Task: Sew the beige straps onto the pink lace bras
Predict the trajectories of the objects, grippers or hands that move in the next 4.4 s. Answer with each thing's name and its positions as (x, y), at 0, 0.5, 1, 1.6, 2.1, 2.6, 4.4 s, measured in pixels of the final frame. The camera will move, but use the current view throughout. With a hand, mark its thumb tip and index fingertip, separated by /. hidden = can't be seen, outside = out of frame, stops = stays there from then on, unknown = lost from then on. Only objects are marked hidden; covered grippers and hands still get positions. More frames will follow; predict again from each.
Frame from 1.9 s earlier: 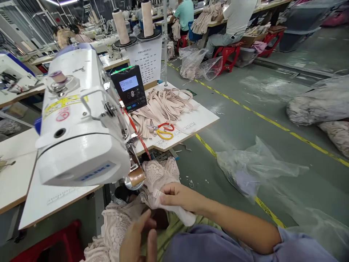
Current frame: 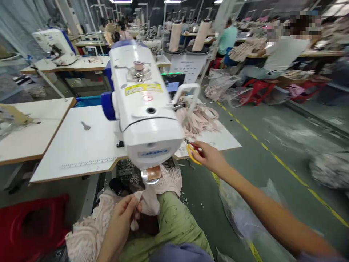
red and yellow scissors: (193, 151) (172, 211) (180, 216) (170, 212) (177, 214) (193, 177) (192, 138)
left hand: (138, 198)/(140, 207) (146, 197)/(149, 209) (140, 197)/(144, 208) (142, 198)/(143, 212) (149, 198)/(149, 211) (143, 197)/(145, 207) (159, 196)/(152, 178)
right hand: (191, 156)/(189, 148) (174, 217)/(166, 203) (183, 225)/(171, 206) (169, 220)/(161, 205) (177, 220)/(167, 207) (189, 177)/(185, 170) unknown

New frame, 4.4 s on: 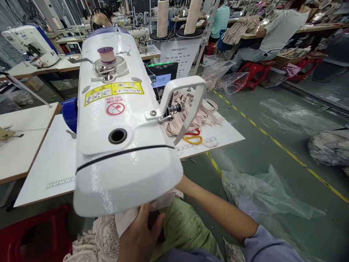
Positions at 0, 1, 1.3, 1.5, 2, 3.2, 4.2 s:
pink lace bra: (155, 204) (169, 191) (172, 187) (160, 194) (158, 191) (176, 200) (164, 212)
left hand: (160, 212)/(150, 191) (153, 212)/(152, 189) (151, 213)/(148, 188) (149, 214)/(146, 189) (154, 212)/(152, 187) (183, 250)/(165, 218) outside

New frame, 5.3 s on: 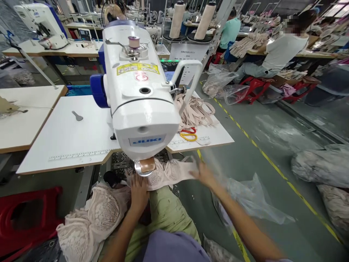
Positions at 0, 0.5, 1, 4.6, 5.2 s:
pink lace bra: (162, 174) (145, 177) (105, 237) hidden hidden
pink lace bra: hidden hidden hidden (169, 174) (156, 179)
left hand: (146, 186)/(147, 174) (130, 198)/(126, 193) (104, 245)/outside (169, 188)/(176, 184) (142, 175)/(144, 165)
right hand: (187, 169)/(191, 159) (155, 184)/(150, 171) (134, 232)/(127, 202) (193, 110)/(187, 114) (154, 148)/(156, 150)

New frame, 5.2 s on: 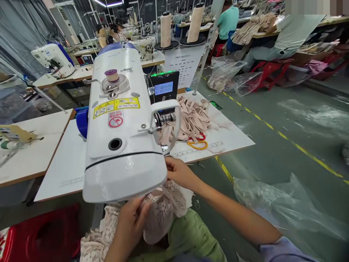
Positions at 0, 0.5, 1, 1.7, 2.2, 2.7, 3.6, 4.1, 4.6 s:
pink lace bra: (164, 207) (167, 214) (168, 214) (176, 191) hidden hidden (165, 211) (166, 221) (164, 223)
beige strap: hidden hidden (152, 200) (177, 205) (190, 209) (183, 209) hidden hidden hidden
left hand: (148, 202)/(150, 189) (155, 210)/(161, 202) (158, 214)/(164, 207) (177, 234)/(174, 239) unknown

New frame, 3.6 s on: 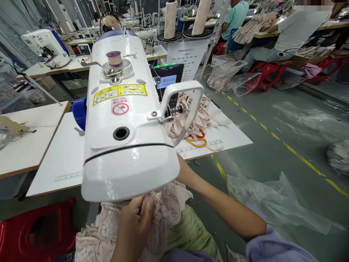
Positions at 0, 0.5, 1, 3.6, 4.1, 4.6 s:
pink lace bra: (165, 207) (165, 217) (164, 220) (165, 195) (171, 196) (178, 192)
left hand: (151, 199)/(152, 186) (154, 202)/(159, 202) (151, 192)/(154, 185) (141, 195)/(141, 187) (166, 202)/(160, 185) (161, 198)/(160, 183)

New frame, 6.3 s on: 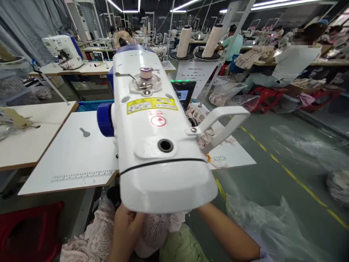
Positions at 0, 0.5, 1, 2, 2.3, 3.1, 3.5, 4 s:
pink lace bra: (158, 228) (161, 222) (163, 239) (167, 219) (166, 216) (176, 234) (176, 219) (177, 216)
beige strap: hidden hidden outside (198, 206) (167, 222) (168, 234) (158, 239) (158, 242)
left hand: (144, 202)/(144, 201) (151, 204)/(142, 205) (140, 232)/(138, 249) (134, 222)/(136, 218) (138, 213)/(140, 205) (159, 245)/(163, 242) (157, 254)/(159, 260) (153, 251)/(153, 261)

